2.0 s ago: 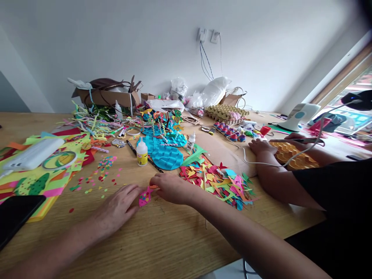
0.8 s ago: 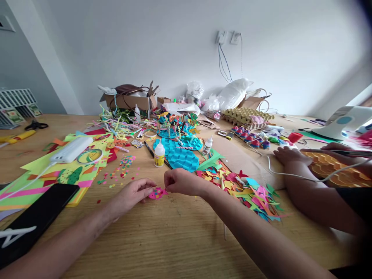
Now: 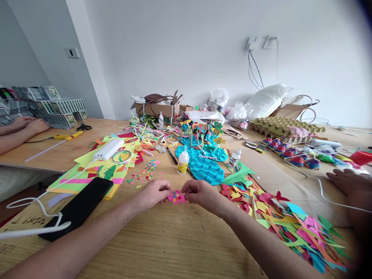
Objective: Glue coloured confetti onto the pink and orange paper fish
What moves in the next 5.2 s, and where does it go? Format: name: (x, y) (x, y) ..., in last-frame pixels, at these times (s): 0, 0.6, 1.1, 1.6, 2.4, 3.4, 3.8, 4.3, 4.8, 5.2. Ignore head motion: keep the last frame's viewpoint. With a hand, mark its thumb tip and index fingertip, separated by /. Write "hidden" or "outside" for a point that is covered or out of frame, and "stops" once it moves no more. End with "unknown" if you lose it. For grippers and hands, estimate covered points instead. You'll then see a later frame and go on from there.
pink paper fish with confetti: (177, 197) (144, 144) hidden hidden hidden hidden hidden hidden hidden hidden
orange paper fish: (198, 194) (198, 194) (198, 194) (198, 194) (201, 192) (197, 196) (184, 200) (184, 208) (183, 211) (189, 209)
left hand: (171, 194)/(170, 197) (139, 144)/(139, 145) (128, 141)/(125, 140) (130, 139)/(127, 136) (196, 197)/(196, 190) (193, 199)/(197, 196) (178, 202)/(187, 189) (176, 202)/(181, 200) (175, 208)/(177, 212) (184, 215)/(184, 224)
right hand: (187, 198)/(182, 196) (185, 227)/(177, 234) (177, 238)/(176, 242) (178, 235)/(178, 239) (178, 241)/(178, 246) (196, 220)/(189, 221) (194, 201)/(189, 194) (195, 210)/(188, 205) (198, 204)/(194, 198) (192, 178)/(194, 167)

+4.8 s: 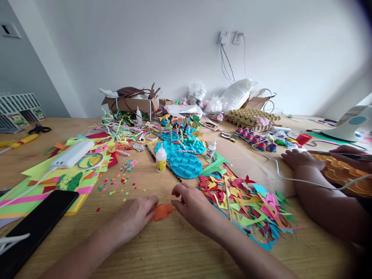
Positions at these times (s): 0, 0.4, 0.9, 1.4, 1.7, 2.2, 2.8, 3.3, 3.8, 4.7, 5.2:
glue bottle with yellow label: (161, 160) (161, 160) (161, 159) (156, 181) (162, 197) (184, 194) (177, 177) (167, 191) (163, 190) (158, 195) (157, 195)
left hand: (152, 210)/(155, 213) (161, 216)/(162, 225) (147, 185)/(148, 190) (157, 185)/(159, 173) (156, 188)/(160, 181) (159, 206)/(172, 207) (132, 211)/(149, 215) (143, 216)/(158, 220) (147, 219)/(158, 219) (150, 220)/(158, 221) (150, 220)/(156, 221)
right hand: (175, 201)/(172, 196) (170, 175)/(172, 163) (157, 167)/(161, 160) (156, 196)/(158, 186) (161, 224)/(167, 187) (173, 205)/(177, 179) (170, 185)/(172, 179) (157, 206)/(163, 194) (154, 206)/(160, 194) (148, 210)/(155, 196) (146, 211)/(155, 196)

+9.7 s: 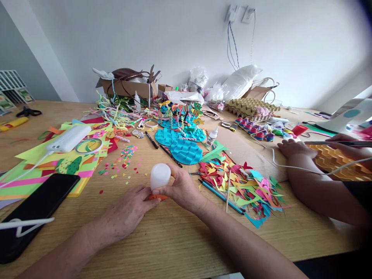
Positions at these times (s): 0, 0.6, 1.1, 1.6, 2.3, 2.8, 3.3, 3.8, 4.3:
left hand: (155, 205)/(164, 201) (152, 205)/(163, 201) (154, 205)/(164, 202) (154, 206)/(163, 201) (144, 206)/(161, 202) (146, 207)/(158, 206) (147, 206)/(160, 206) (147, 205)/(161, 205) (149, 205)/(162, 204)
right hand: (150, 193)/(158, 180) (150, 192)/(158, 179) (150, 192)/(158, 181) (151, 193)/(159, 182) (151, 193)/(159, 179) (151, 199)/(159, 183) (154, 196)/(161, 178) (153, 200)/(161, 183) (153, 202)/(160, 184)

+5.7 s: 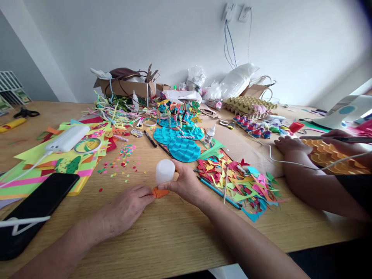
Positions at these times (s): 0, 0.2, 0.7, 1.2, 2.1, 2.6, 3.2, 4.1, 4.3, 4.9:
left hand: (145, 202)/(158, 203) (145, 203)/(158, 202) (155, 217)/(164, 198) stops

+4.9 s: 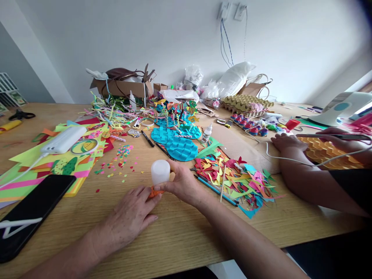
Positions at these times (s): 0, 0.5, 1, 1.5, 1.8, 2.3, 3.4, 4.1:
left hand: (154, 215)/(161, 198) (153, 214)/(161, 197) (153, 216)/(161, 197) (153, 216)/(161, 198) (149, 214)/(159, 200) (148, 214)/(157, 202) (146, 210)/(155, 203) (145, 211)/(156, 204)

